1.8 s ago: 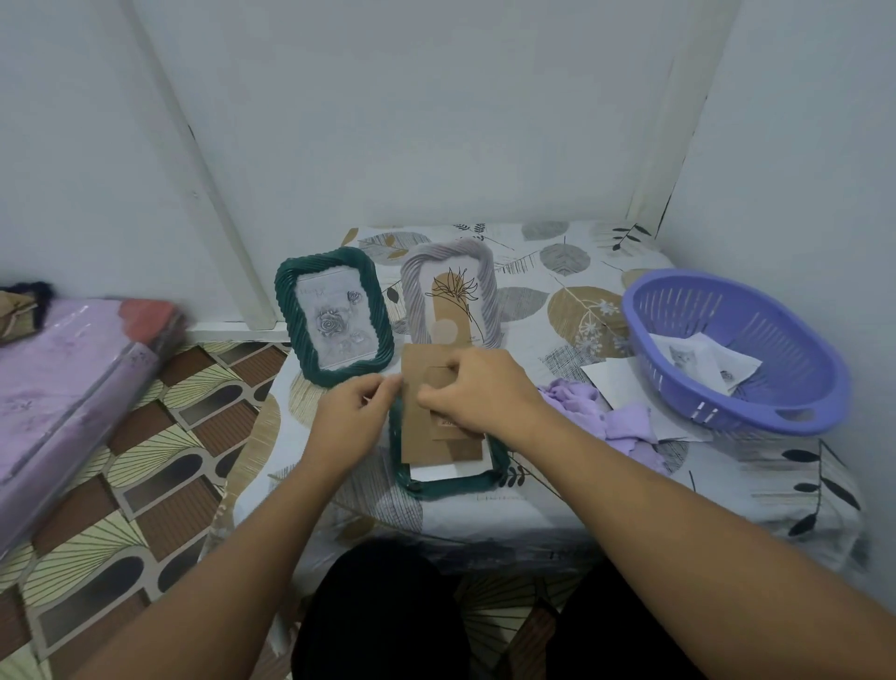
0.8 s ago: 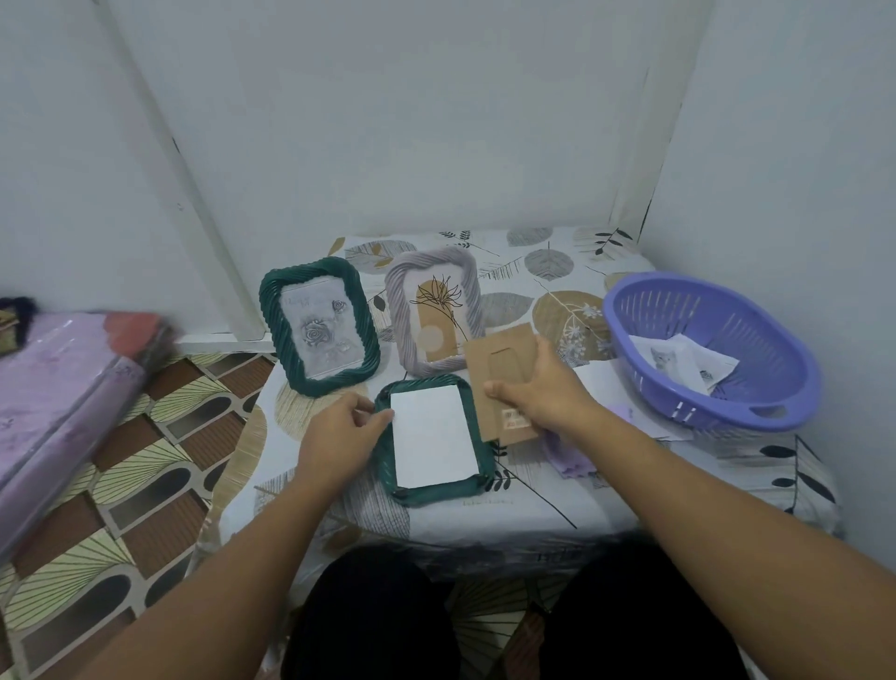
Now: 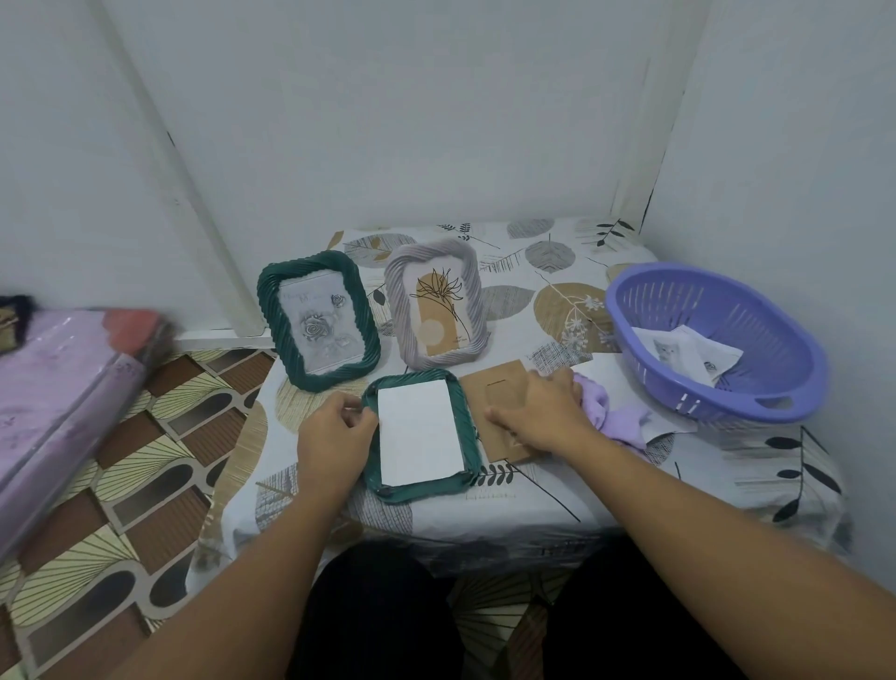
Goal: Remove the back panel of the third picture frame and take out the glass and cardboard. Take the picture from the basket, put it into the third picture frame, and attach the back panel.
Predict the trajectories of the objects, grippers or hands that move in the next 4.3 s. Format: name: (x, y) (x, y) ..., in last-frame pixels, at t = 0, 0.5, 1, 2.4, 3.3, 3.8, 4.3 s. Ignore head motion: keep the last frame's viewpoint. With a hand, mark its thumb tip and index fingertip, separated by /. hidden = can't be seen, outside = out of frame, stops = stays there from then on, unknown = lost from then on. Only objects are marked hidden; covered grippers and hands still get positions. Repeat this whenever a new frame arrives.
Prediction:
brown cardboard back panel: (504, 411) (526, 419) stops
white cardboard sheet: (420, 433) (419, 432) (421, 431) (535, 335) (615, 360) (626, 376) (621, 385)
purple plastic basket: (715, 342) (715, 342) (715, 342) (715, 342) (739, 327) (717, 333) (702, 345)
left hand: (366, 410)/(362, 406) (365, 405)/(361, 404) (364, 406)/(362, 406) (514, 322)/(508, 345) (594, 354)/(597, 355) (623, 386)/(618, 384) (626, 303)/(608, 322)
right hand: (484, 410)/(526, 390) (435, 406)/(460, 409) (437, 428)/(465, 430) (567, 320)/(572, 322) (692, 351)/(685, 345) (667, 382)/(654, 363) (685, 344)/(697, 339)

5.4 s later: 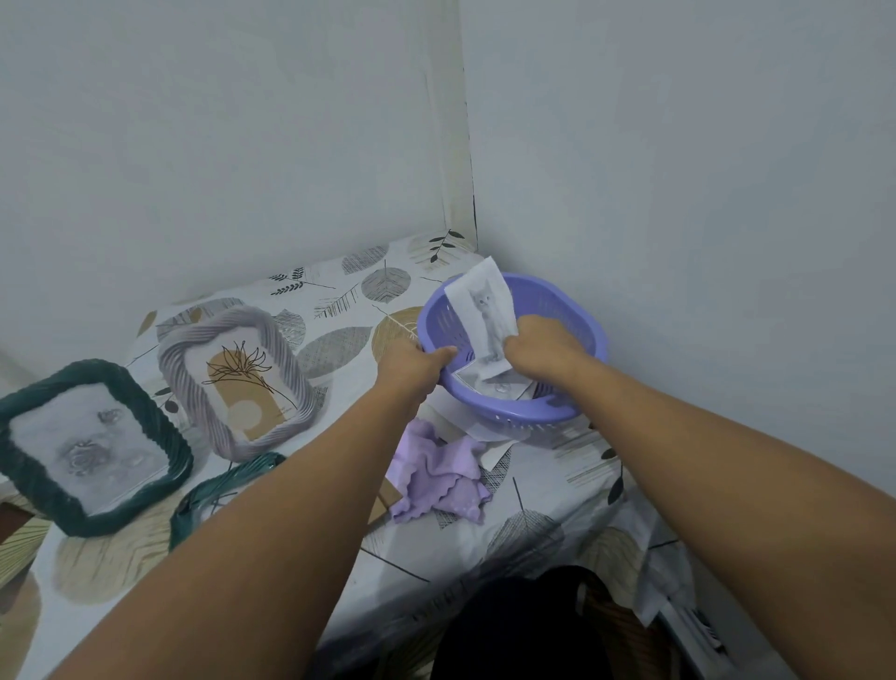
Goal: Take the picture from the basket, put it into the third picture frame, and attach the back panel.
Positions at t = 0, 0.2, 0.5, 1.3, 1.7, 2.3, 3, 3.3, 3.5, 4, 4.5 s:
brown cardboard back panel: (382, 498) (382, 498) (382, 498) (382, 498) (382, 498) (382, 498) (382, 498) (382, 498) (382, 498) (382, 498) (363, 494)
paper picture with grey print: (483, 314) (484, 290) (419, 336) (179, 505) (166, 564) (161, 583) (151, 591) (145, 595) (140, 597) (121, 607) (69, 635)
left hand: (453, 348)/(435, 365) (441, 319)/(414, 326) (409, 265)/(404, 309) (199, 474)/(199, 477) (205, 516)/(173, 526) (214, 532)/(181, 527) (215, 532)/(197, 523) (215, 531)/(199, 519) (214, 532)/(200, 518) (214, 529)/(199, 516) (183, 522)/(176, 519)
right hand: (517, 342)/(519, 353) (498, 318)/(505, 334) (441, 327)/(450, 337) (252, 467)/(266, 469) (251, 519)/(272, 510) (262, 539)/(281, 501) (256, 538)/(268, 485) (256, 540)/(265, 490) (256, 537)/(263, 489) (256, 536)/(265, 487) (259, 485)/(275, 471)

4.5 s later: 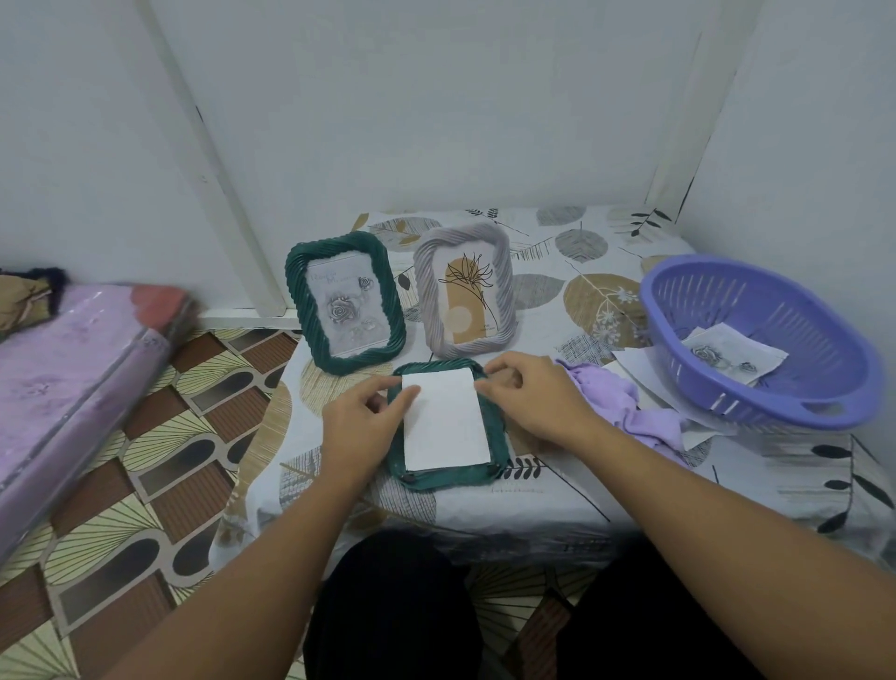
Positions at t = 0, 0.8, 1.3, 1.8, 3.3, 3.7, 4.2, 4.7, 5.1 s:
brown cardboard back panel: (534, 395) (536, 407) (534, 362) (452, 377) (443, 418) stops
paper picture with grey print: (444, 419) (454, 435) (454, 435) (454, 435) hidden hidden hidden hidden hidden
left hand: (412, 386)/(403, 382) (391, 388)/(390, 386) (390, 385)/(388, 387) (410, 365)/(417, 384) (411, 412)/(404, 417) (417, 413)/(401, 408) (417, 411)/(402, 396) (411, 385)/(396, 390) (418, 388)/(395, 376)
right hand: (478, 380)/(487, 374) (518, 404)/(564, 361) (510, 359)/(557, 333) (433, 369)/(472, 341) (463, 406)/(471, 390) (465, 414)/(473, 390) (465, 414)/(471, 379) (468, 388)/(480, 373) (457, 388)/(480, 368)

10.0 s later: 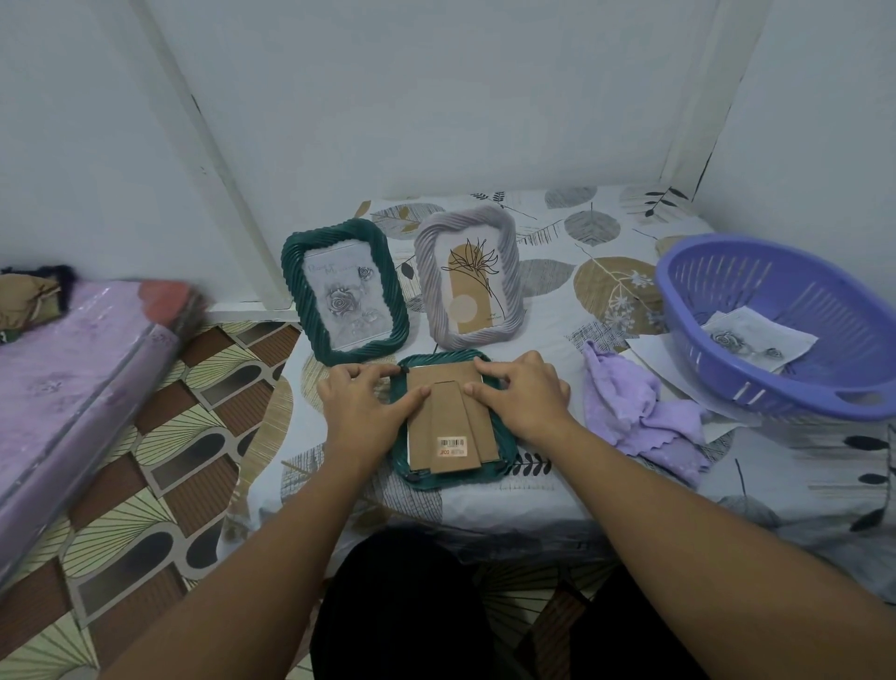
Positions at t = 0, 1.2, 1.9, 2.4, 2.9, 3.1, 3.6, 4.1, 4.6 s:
left hand: (425, 384)/(397, 367) (419, 483)/(413, 469) (415, 464)/(411, 465) (446, 406)/(441, 389) stops
right hand: (465, 378)/(475, 355) (456, 462)/(449, 420) (456, 463)/(449, 424) (455, 464)/(449, 423) (484, 458)/(474, 432) (489, 465)/(485, 441) (498, 466)/(493, 444) (492, 457)/(492, 444) (484, 440)/(486, 438)

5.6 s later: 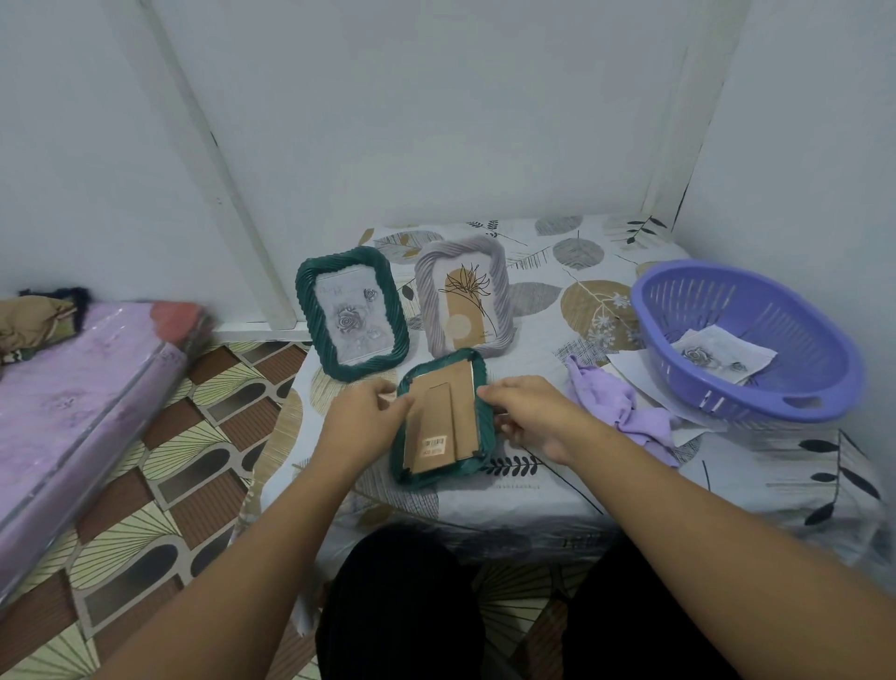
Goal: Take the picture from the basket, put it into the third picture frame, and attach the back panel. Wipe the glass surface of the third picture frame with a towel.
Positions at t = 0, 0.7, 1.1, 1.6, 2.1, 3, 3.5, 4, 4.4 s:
paper picture with grey print: hidden hidden (435, 383) (470, 415) (474, 422) stops
green picture frame with scribbled glass: (441, 418) (402, 394) (433, 386) (471, 418) (475, 426) stops
lilac towel: (620, 407) (620, 407) (620, 407) (620, 407) (620, 407) (587, 406) (551, 389) stops
left hand: (410, 387)/(398, 385) (418, 353)/(405, 364) (394, 362)/(398, 371) (425, 406)/(421, 421) (433, 396)/(417, 399) (431, 399)/(423, 402) (432, 399)/(423, 402) (432, 400)/(423, 403) (441, 395)/(429, 389)
right hand: (481, 394)/(478, 407) (472, 342)/(453, 356) (484, 369)/(477, 366) (512, 390)/(507, 380) (539, 370)/(537, 367) (521, 352)/(536, 369) (516, 341)/(511, 349) (527, 335)/(513, 351) (551, 322)/(539, 342)

